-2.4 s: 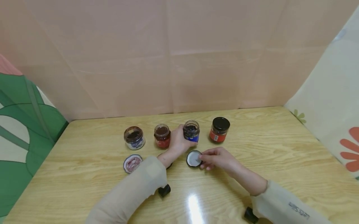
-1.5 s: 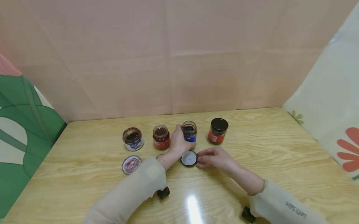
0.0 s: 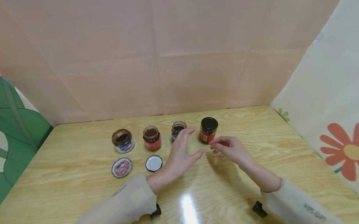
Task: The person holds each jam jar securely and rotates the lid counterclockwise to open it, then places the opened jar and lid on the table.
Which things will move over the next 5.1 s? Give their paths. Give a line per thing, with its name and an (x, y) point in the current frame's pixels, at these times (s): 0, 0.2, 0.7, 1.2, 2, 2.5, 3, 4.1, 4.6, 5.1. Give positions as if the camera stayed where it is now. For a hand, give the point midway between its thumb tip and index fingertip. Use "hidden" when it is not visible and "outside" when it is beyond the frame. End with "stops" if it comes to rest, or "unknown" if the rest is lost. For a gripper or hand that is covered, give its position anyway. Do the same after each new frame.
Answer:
red-label jam jar with barcode: (208, 132) (208, 132) (208, 132) (208, 132) (209, 131) (209, 133) (210, 135) (209, 140) (204, 143) (193, 151)
black lid of red-label jar: (209, 123) (209, 123) (209, 123) (209, 123) (209, 124) (212, 125) (210, 122) (210, 125) (207, 129) (200, 136)
left hand: (206, 139) (209, 139) (211, 137) (212, 135) (216, 135) (217, 137) (220, 140) (219, 148) (212, 149) (201, 155)
right hand: (218, 144) (222, 141) (228, 133) (230, 130) (231, 131) (233, 130) (235, 124) (218, 126) (214, 128) (207, 135)

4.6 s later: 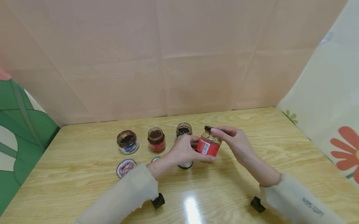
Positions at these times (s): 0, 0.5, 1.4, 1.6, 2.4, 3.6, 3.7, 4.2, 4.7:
red-label jam jar with barcode: (209, 145) (198, 153) (191, 148) (190, 148) (189, 150) (188, 155) stops
black lid of red-label jar: (213, 131) (205, 138) (198, 136) (198, 136) (197, 137) (198, 141) stops
left hand: (218, 151) (206, 158) (200, 156) (198, 155) (197, 156) (196, 163) stops
right hand: (219, 130) (212, 138) (207, 133) (206, 135) (206, 142) (204, 139) (205, 136) (207, 142) (206, 145)

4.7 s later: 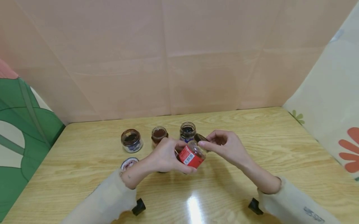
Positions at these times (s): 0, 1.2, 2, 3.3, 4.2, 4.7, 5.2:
red-label jam jar with barcode: (192, 154) (193, 153) (192, 147) (191, 136) (194, 134) (202, 136) (212, 135)
black lid of red-label jar: (203, 141) (205, 138) (213, 133) (219, 133) (222, 138) (225, 147) (225, 155)
left hand: (201, 162) (202, 160) (200, 154) (201, 142) (204, 138) (213, 137) (223, 138)
right hand: (210, 145) (213, 139) (223, 132) (228, 129) (232, 135) (237, 146) (235, 153)

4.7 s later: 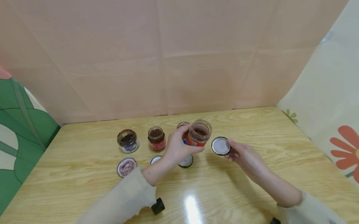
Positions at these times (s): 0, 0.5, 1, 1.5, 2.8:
red-label jam jar with barcode: (198, 135) (208, 134) (211, 132) (210, 134) (211, 131)
black lid of red-label jar: (221, 146) (220, 154) (216, 159) (215, 159) (215, 155)
left hand: (208, 136) (219, 137) (222, 136) (220, 138) (219, 135)
right hand: (232, 145) (230, 152) (227, 158) (227, 161) (229, 155)

